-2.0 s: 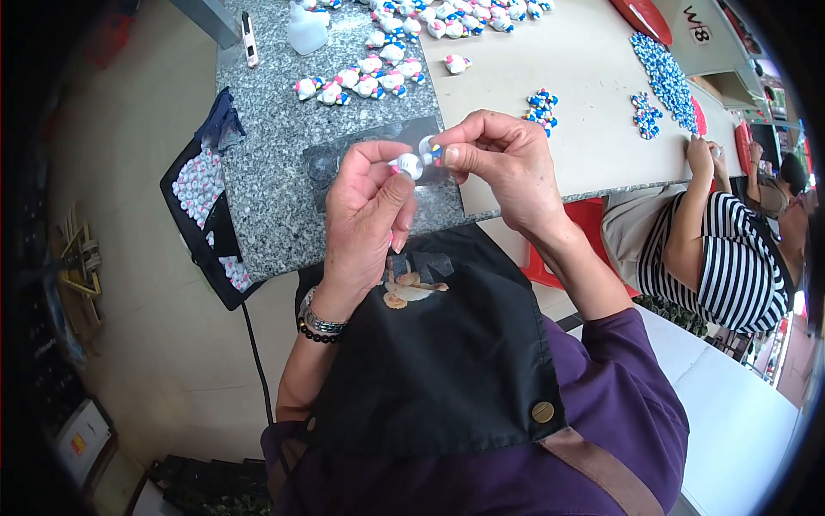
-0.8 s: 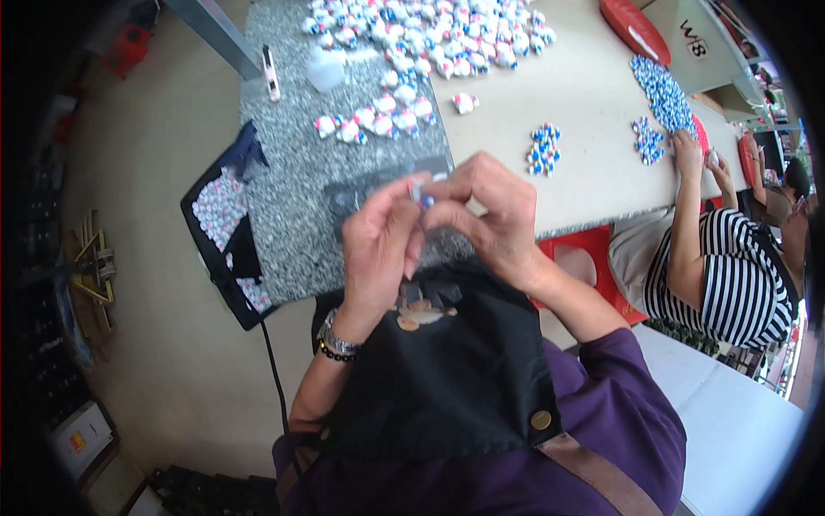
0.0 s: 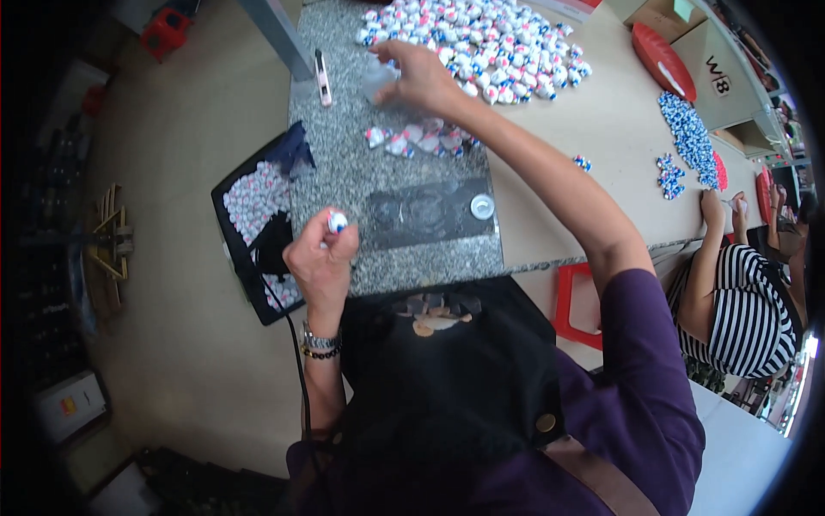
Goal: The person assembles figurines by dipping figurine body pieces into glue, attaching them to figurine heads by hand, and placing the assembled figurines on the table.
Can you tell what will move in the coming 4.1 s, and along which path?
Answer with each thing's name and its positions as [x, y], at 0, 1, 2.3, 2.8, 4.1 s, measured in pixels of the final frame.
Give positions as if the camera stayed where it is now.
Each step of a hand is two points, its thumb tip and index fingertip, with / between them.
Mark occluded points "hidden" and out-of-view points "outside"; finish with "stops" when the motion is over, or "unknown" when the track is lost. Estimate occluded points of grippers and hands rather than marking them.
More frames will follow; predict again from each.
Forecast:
translucent glue bottle: [379, 81] [522, 197] [422, 84] [360, 86] [360, 86]
white and pink figurine head: [336, 219] [322, 215] [331, 223] [352, 167] hidden
blue figurine body: [339, 228] hidden [335, 229] [357, 171] hidden
bunch of assembled figurines: [419, 138] [419, 138] [419, 138] [419, 138] [466, 75]
left hand: [355, 221]/[339, 216] [336, 213]/[331, 208] [346, 224]/[337, 218] [373, 166]/[348, 181] [462, 62]/[432, 68]
right hand: [376, 96]/[374, 50] [540, 197]/[528, 183] [421, 102]/[411, 69] [377, 86]/[370, 51] [489, 84]/[481, 62]

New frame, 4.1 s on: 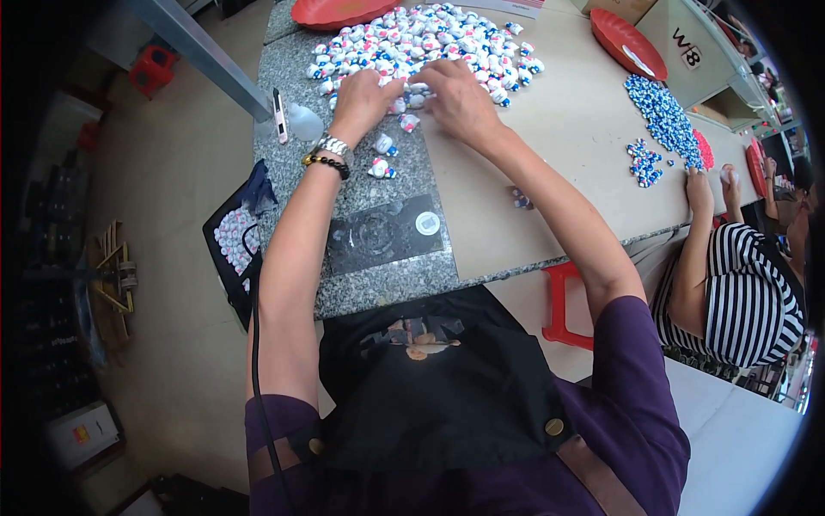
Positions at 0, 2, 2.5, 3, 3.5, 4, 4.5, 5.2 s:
white and pink figurine head: hidden [414, 255] [406, 254] [394, 269] [379, 261] [379, 257] [393, 248] [408, 250]
blue figurine body: hidden [509, 168] [471, 203] [457, 207] [448, 209] [438, 211] [437, 211] [425, 246]
white and pink figurine head: hidden [397, 312] [392, 318] [385, 321] [376, 319] [375, 314] [389, 311] hidden
left hand: [403, 82]/[377, 94] [396, 252]/[425, 235] [392, 254]/[418, 238] [386, 261]/[412, 250] [368, 264]/[385, 247] [360, 254]/[378, 239] [373, 247]/[402, 234] [408, 249]/[422, 240]
right hand: [430, 100]/[418, 80] [506, 173]/[504, 171] [475, 201]/[456, 196] [454, 214]/[451, 200] [443, 221]/[439, 212] [439, 219]/[440, 209] [437, 222]/[438, 210] [420, 256]/[435, 246]

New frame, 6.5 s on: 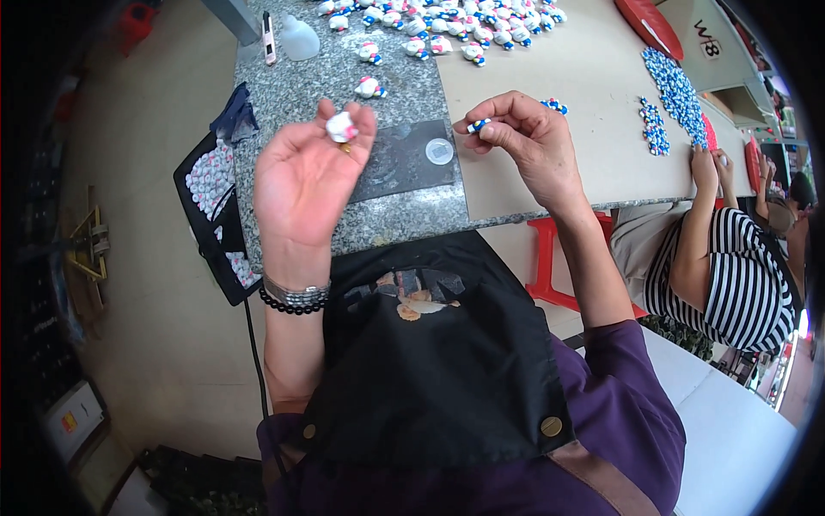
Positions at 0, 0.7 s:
white and pink figurine head: [342, 128] [354, 184]
left hand: [313, 121]/[326, 105] [340, 196]/[356, 154]
right hand: [482, 122]/[470, 116] [448, 160]/[443, 147]

